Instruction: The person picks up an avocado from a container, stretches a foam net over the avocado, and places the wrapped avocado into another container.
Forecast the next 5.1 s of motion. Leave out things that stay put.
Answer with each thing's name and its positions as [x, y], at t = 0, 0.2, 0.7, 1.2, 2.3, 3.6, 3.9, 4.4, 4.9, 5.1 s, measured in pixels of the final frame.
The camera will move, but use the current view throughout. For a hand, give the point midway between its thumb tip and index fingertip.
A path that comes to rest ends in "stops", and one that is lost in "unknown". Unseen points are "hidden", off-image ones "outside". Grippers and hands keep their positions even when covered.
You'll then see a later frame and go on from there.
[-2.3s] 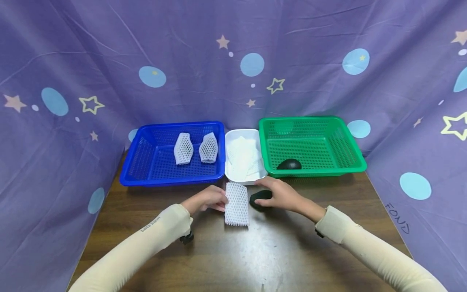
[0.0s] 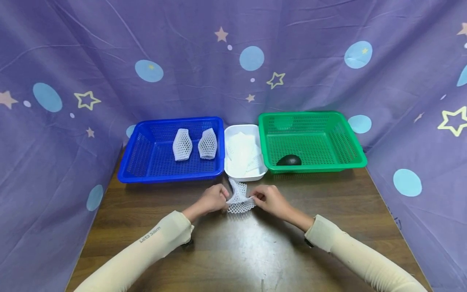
left hand: [221, 203] [228, 201] [232, 193] [234, 199] [230, 199] [231, 194] [229, 192] [230, 187] [231, 195] [231, 195]
right hand: [246, 198] [246, 198] [240, 199] [241, 194] [237, 187] [239, 188] [241, 187] [241, 189] stops

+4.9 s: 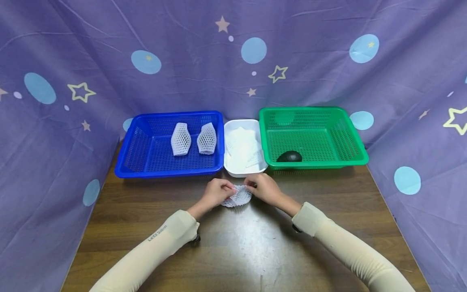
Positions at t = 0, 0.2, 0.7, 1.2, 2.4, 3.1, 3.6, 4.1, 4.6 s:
right hand: [240, 187] [239, 188] [246, 189] [256, 191] [257, 191] [261, 187] [259, 183] [253, 184] [247, 187]

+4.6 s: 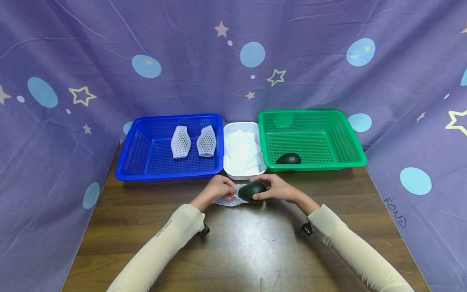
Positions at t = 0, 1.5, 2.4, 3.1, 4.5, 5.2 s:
white foam net sleeve: [233, 197] [236, 188] [235, 186] [234, 185] [236, 189] [240, 191]
dark green avocado: [252, 192] [254, 195] [248, 197] [249, 196] [245, 197] [247, 201]
left hand: [231, 191] [237, 199] [233, 198] [237, 198] [233, 199] [237, 200]
right hand: [247, 189] [245, 194] [244, 196] [244, 194] [243, 196] [244, 201]

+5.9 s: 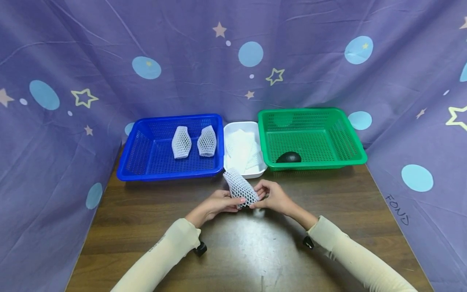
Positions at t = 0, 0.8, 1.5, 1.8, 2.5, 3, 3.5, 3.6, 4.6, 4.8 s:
left hand: [236, 201] [235, 197] [235, 200] [232, 202] [234, 200] [236, 199] [234, 195] [234, 195] [235, 189] [235, 188]
right hand: [247, 200] [247, 195] [245, 196] [247, 195] [247, 194] [248, 192] [249, 189] stops

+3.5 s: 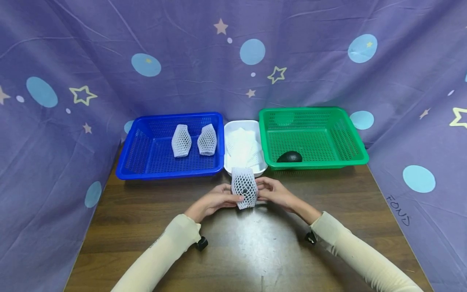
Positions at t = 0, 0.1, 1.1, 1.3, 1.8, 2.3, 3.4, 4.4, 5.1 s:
white foam net sleeve: [244, 188] [244, 188] [246, 187] [245, 186] [244, 182] [243, 180] [214, 138] [170, 118] [156, 134]
dark green avocado: [244, 189] [244, 189] [246, 188] [245, 187] [244, 183] [243, 180] [215, 139] [170, 119] [156, 135]
left hand: [234, 195] [235, 194] [236, 189] [236, 188] [238, 185] [238, 180] [209, 141] [162, 121] [149, 138]
right hand: [249, 188] [248, 189] [248, 188] [248, 187] [247, 184] [245, 181] [257, 139] [277, 148] [282, 156]

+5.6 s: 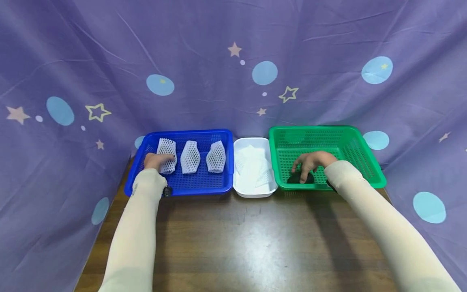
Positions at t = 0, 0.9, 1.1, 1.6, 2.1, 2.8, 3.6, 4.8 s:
dark green avocado: [300, 178] [300, 178] [300, 178] [300, 179] [302, 177] [306, 165] [284, 183] [267, 220]
left hand: [159, 158] [161, 159] [162, 159] [166, 157] [163, 154] [180, 142] [240, 157] [247, 176]
right hand: [290, 177] [291, 176] [291, 178] [292, 178] [294, 174] [299, 164] [276, 185] [261, 222]

